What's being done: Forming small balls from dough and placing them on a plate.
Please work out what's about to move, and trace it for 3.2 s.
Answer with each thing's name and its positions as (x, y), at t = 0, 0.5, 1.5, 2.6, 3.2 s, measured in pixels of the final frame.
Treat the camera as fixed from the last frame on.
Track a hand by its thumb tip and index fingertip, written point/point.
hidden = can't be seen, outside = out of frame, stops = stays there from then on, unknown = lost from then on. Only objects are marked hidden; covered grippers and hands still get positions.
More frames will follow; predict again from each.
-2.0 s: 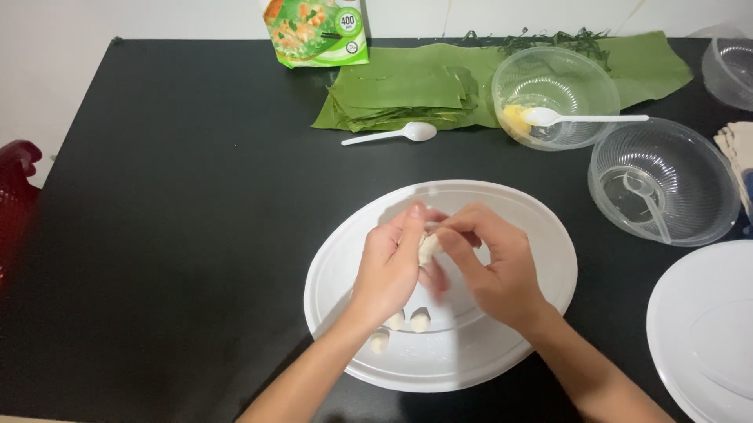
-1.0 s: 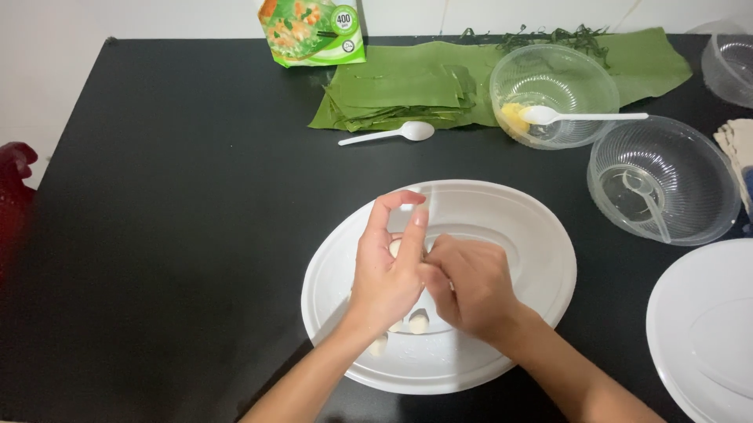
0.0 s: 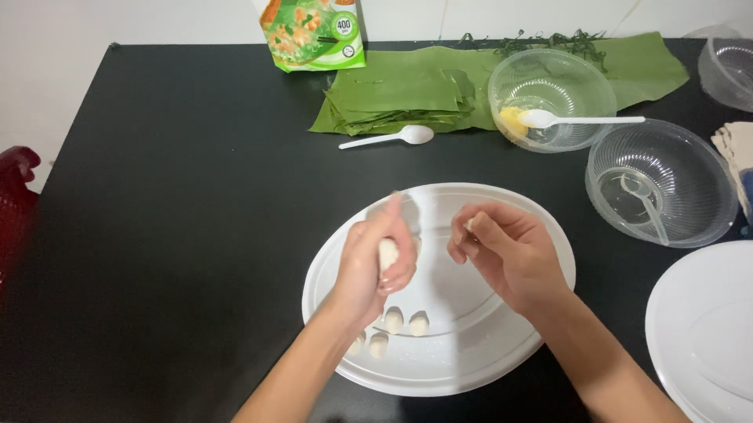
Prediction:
large lump of white dough: (387, 254) (402, 266) (415, 276) (419, 283) (400, 281)
small white dough ball: (471, 224) (459, 240) (456, 250) (456, 248) (445, 253)
left hand: (406, 208)/(412, 262) (449, 239)/(461, 228) (441, 233)/(463, 245) (445, 234)/(467, 259) (436, 231)/(458, 246)
right hand: (473, 222)/(456, 216) (433, 248)/(450, 210) (438, 271)/(441, 227) (440, 251)/(439, 222) (429, 260)/(431, 232)

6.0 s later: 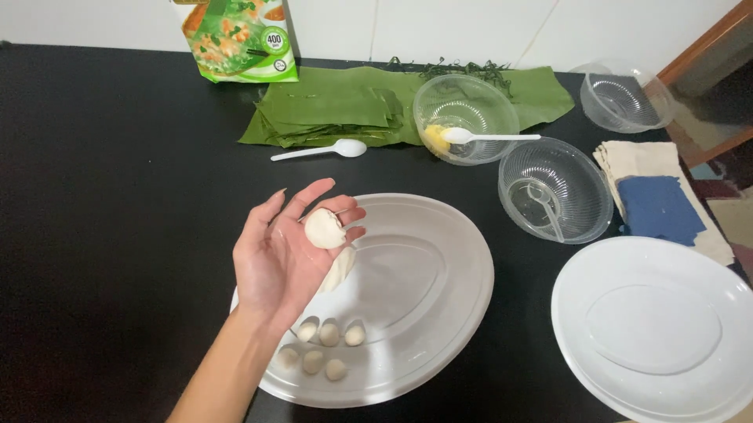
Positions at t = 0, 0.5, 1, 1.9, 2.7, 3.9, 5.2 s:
large lump of white dough: (325, 229) (320, 237) (339, 249) (351, 267) (326, 251) (341, 269) (314, 266)
small white dough ball: hidden hidden hidden hidden (402, 228) (417, 217) (413, 208)
left hand: (273, 195)/(329, 182) (300, 200)/(340, 189) (296, 200)/(373, 202) (357, 224)/(356, 297) (317, 203)/(356, 227) (346, 222)/(371, 249) (330, 209)/(356, 234)

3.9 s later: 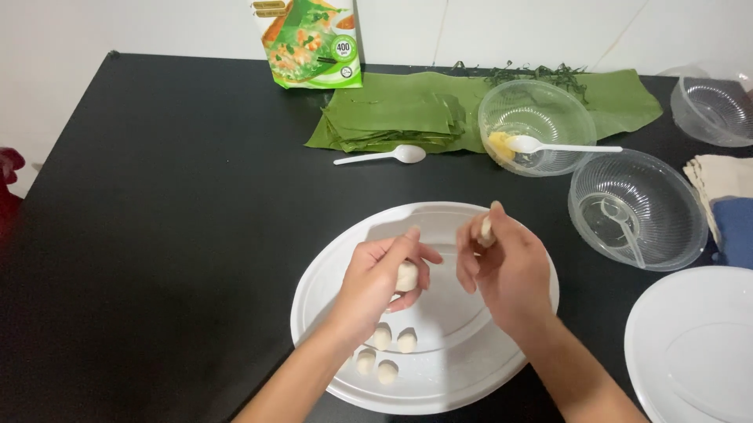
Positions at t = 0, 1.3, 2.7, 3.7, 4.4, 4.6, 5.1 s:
large lump of white dough: (405, 276) (380, 271) (401, 300) (404, 285) (399, 292) (410, 299) (399, 291)
small white dough ball: (486, 229) (481, 219) (446, 267) (438, 256) (447, 255) (453, 256) (465, 251)
left hand: (413, 230)/(437, 259) (399, 217)/(423, 243) (438, 249)/(448, 282) (435, 244)/(446, 262) (441, 249)/(455, 252) (440, 249)/(462, 253) (412, 230)/(431, 240)
right hand: (489, 211)/(471, 234) (487, 215)/(472, 183) (432, 281)/(431, 247) (434, 266)/(433, 246) (439, 266)/(446, 227) (442, 260)/(441, 235) (463, 246)/(460, 233)

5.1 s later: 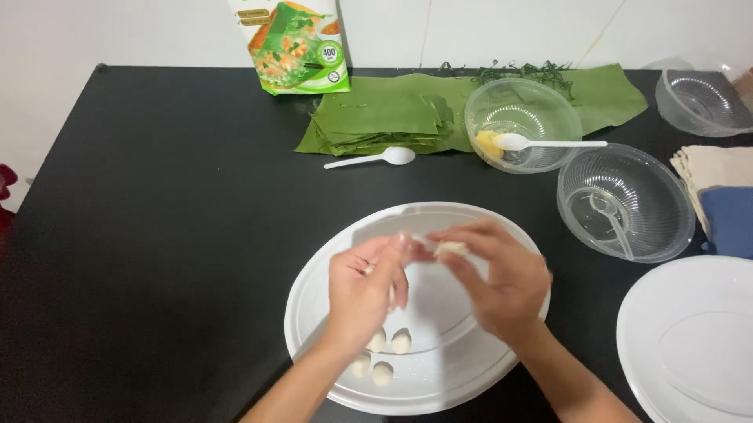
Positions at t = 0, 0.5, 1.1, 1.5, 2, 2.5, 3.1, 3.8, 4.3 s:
large lump of white dough: (389, 291) (359, 269) (362, 262) (365, 257) (363, 257) (389, 271) (382, 275) (389, 287) (389, 282)
small white dough ball: (451, 250) (476, 220) (467, 225) (481, 240) (463, 217) (470, 234) (432, 262) stops
left hand: (400, 231)/(420, 240) (352, 209)/(356, 252) (315, 209)/(343, 284) (357, 203)/(384, 222) (356, 209)/(376, 228) (408, 231)/(431, 258) (428, 247)/(424, 297) (424, 258)/(447, 285) (430, 253)/(437, 254)
right hand: (449, 245)/(446, 232) (475, 225)/(462, 211) (467, 229)/(454, 205) (476, 249)/(478, 237) (482, 222)/(460, 202) (467, 236)/(454, 219) (422, 269)/(421, 238) (424, 284)/(430, 255) (426, 272)/(426, 246)

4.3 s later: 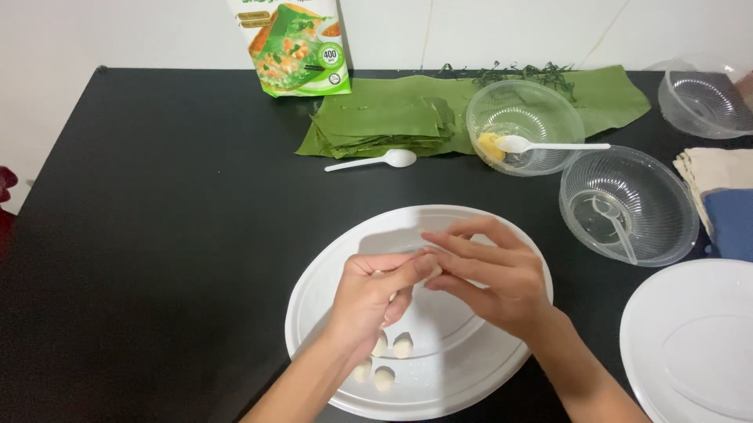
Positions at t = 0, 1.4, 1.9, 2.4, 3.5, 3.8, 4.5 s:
large lump of white dough: (387, 288) (376, 299) (289, 233) (284, 208) (433, 268) (433, 269) (399, 254)
small white dough ball: (433, 270) (422, 276) (379, 307) (303, 362) hidden hidden hidden
left hand: (428, 258)/(436, 259) (415, 264)/(438, 281) (272, 187)/(297, 190) (278, 192)/(283, 181) (426, 229)/(448, 236) (414, 227)/(436, 299) (409, 223)/(412, 258)
right hand: (424, 278)/(424, 252) (416, 283)/(412, 255) (359, 329)/(361, 303) (298, 362)/(308, 354) (428, 283)/(450, 268) (418, 281)/(447, 277) (484, 218)/(453, 231)

